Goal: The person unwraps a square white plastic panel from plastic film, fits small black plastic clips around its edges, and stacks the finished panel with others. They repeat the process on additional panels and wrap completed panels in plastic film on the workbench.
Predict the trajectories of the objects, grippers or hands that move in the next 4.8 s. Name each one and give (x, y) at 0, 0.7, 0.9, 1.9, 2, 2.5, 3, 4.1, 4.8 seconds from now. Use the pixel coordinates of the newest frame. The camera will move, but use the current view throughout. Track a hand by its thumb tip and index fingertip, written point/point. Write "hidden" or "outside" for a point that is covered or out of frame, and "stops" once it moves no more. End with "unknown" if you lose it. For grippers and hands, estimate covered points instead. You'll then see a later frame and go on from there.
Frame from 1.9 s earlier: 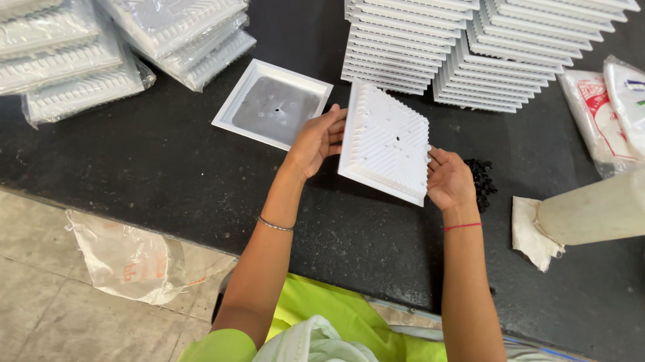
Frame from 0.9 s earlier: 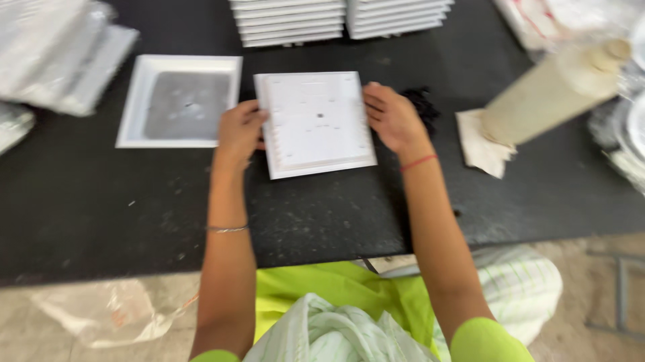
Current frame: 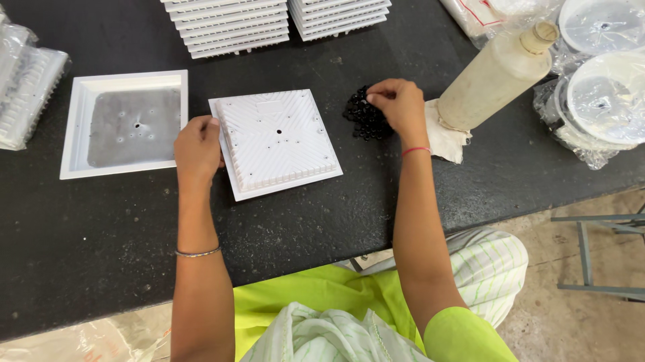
square white ribbed plastic panel: (276, 141) (278, 139) (280, 139) (276, 131) (276, 132) (275, 133) (277, 133) (278, 134) (284, 125)
left hand: (214, 121)/(218, 122) (216, 120)/(214, 119) (218, 118)/(213, 117) (222, 112)/(220, 115) (222, 112)/(220, 115) (221, 113)/(220, 118) (221, 114)/(221, 119) (225, 115)/(223, 115) (226, 113)/(222, 98)
right hand: (372, 97)/(373, 90) (350, 119)/(347, 106) (350, 118)/(348, 107) (283, 126)/(272, 115) (283, 126)/(273, 115) (284, 128)/(274, 115) (290, 128)/(279, 120) (310, 132)/(285, 132) (344, 103)/(339, 88)

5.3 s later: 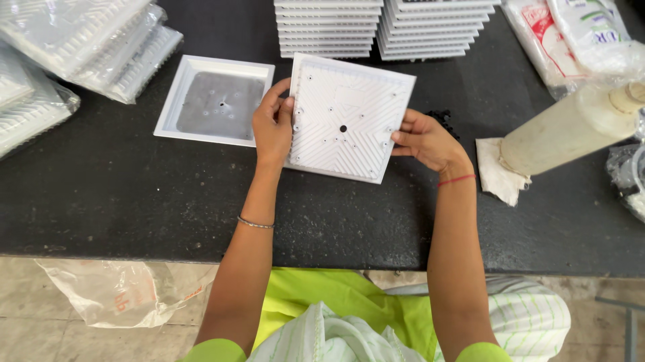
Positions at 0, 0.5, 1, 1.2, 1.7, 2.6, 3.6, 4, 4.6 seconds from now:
square white ribbed plastic panel: (348, 119) (348, 95) (331, 72) (329, 65) (318, 57) (315, 48) (290, 29) (260, 24) outside
small black plastic plug: (344, 129) (343, 98) (330, 75) (329, 70) (316, 63) (313, 55) (289, 38) (260, 34) outside
left hand: (291, 99)/(292, 84) (264, 81)/(292, 88) (285, 98)/(283, 84) (283, 101)/(281, 87) (272, 103)/(268, 83) (272, 100)/(266, 79) (261, 92)/(250, 73) (244, 86)/(227, 67) (183, 85)/(162, 53)
right hand: (394, 133)/(384, 116) (393, 116)/(375, 110) (414, 106)/(413, 89) (411, 106)/(422, 99) (401, 112)/(407, 102) (390, 114)/(391, 111) (385, 101)/(385, 90) (271, 107)/(266, 83) (229, 63)/(203, 47)

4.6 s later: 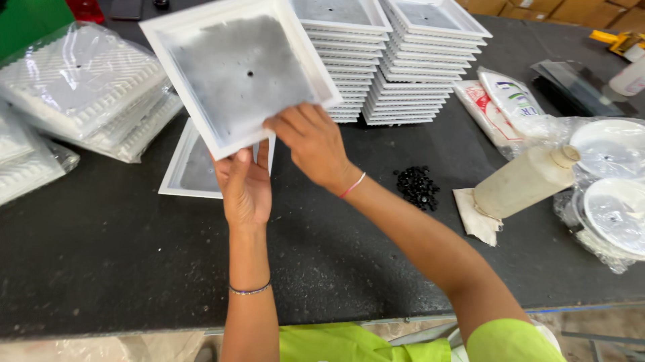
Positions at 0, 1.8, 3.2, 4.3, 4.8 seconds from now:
square white ribbed plastic panel: (245, 70) (395, 36) hidden hidden hidden
square white ribbed plastic panel: (205, 166) (205, 166) (332, 178) (357, 166) (356, 166)
left hand: (247, 150)/(223, 121) (300, 164)/(284, 150) (296, 157)/(302, 165) (317, 160)/(320, 159) (322, 160)/(323, 157)
right hand: (290, 131)/(272, 118) (355, 68)/(350, 60) (400, 174)/(394, 168) (412, 171)/(413, 160) (412, 171)/(412, 162)

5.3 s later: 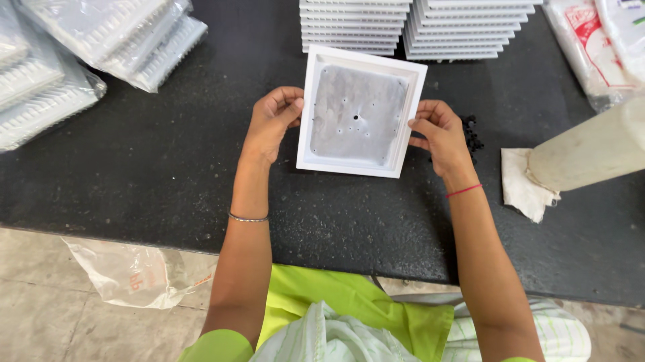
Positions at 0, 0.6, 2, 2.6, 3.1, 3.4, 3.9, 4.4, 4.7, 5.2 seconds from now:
square white ribbed plastic panel: (360, 113) (359, 115) (387, 96) (348, 121) (338, 141) (338, 142) (345, 140) (356, 141) stops
small black plastic plug: hidden hidden hidden hidden hidden hidden hidden (474, 115) (398, 113) (361, 129)
left hand: (303, 101)/(306, 97) (306, 101)/(312, 96) (304, 95)/(304, 86) (301, 95)/(305, 103) (310, 119)/(300, 115) (308, 111)/(302, 113) (306, 103)/(301, 113) (323, 112)/(306, 113) (325, 110)/(308, 111) (328, 108)/(310, 109)
right hand: (413, 121)/(415, 111) (411, 123)/(411, 113) (430, 110)/(431, 99) (404, 133)/(399, 132) (423, 127)/(418, 128) (487, 120)/(485, 112) (475, 123)/(472, 113) (479, 117)/(478, 107) (406, 118)/(402, 108) (367, 133)/(363, 123)

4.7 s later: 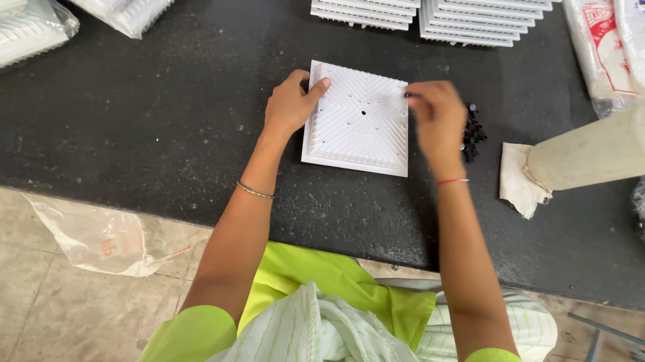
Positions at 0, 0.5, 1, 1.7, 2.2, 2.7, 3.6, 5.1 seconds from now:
square white ribbed plastic panel: (359, 119) (358, 117) (357, 116) (357, 119) (361, 120) (360, 123) (363, 107) (331, 60)
small black plastic plug: (407, 95) (367, 108) (365, 109) hidden hidden (369, 118) (362, 115) (331, 64)
left hand: (330, 82)/(310, 82) (334, 80)/(313, 79) (333, 80)/(311, 80) (326, 74)/(311, 83) (319, 71)/(312, 81) (315, 76)/(314, 83) (311, 65)/(318, 66) (261, 43)/(290, 32)
right hand: (415, 101)/(412, 90) (372, 113)/(369, 101) (371, 113)/(367, 102) (385, 121)/(366, 111) (401, 133)/(371, 119) (406, 134)/(381, 108) (421, 114)/(410, 105) (420, 104)/(424, 86)

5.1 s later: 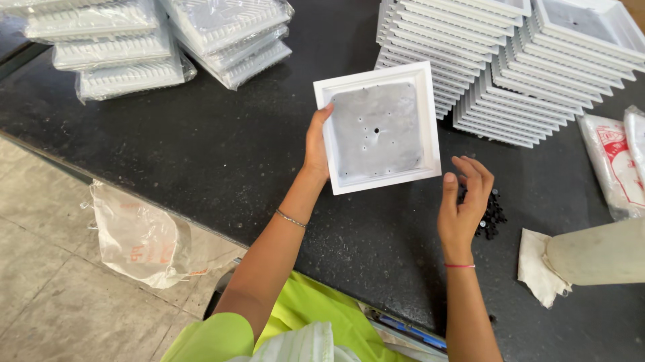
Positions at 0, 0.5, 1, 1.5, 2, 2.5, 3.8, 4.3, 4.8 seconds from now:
square white ribbed plastic panel: (378, 128) (366, 116) (356, 110) (358, 104) (362, 120) (357, 135) hidden hidden hidden
small black plastic plug: (377, 131) (367, 121) (356, 114) (357, 110) (363, 122) (358, 134) hidden hidden hidden
left hand: (328, 106)/(349, 103) (306, 100)/(332, 94) (290, 98)/(317, 87) (293, 95)/(324, 85) (305, 99)/(332, 92) (309, 106)/(338, 102) (278, 79)/(309, 81) (276, 82)/(301, 85) (270, 86)/(294, 91)
right hand: (449, 173)/(454, 160) (454, 173)/(452, 164) (450, 173)/(444, 166) (442, 170)/(435, 166) (397, 182)/(407, 167) (378, 189)/(375, 171) unknown

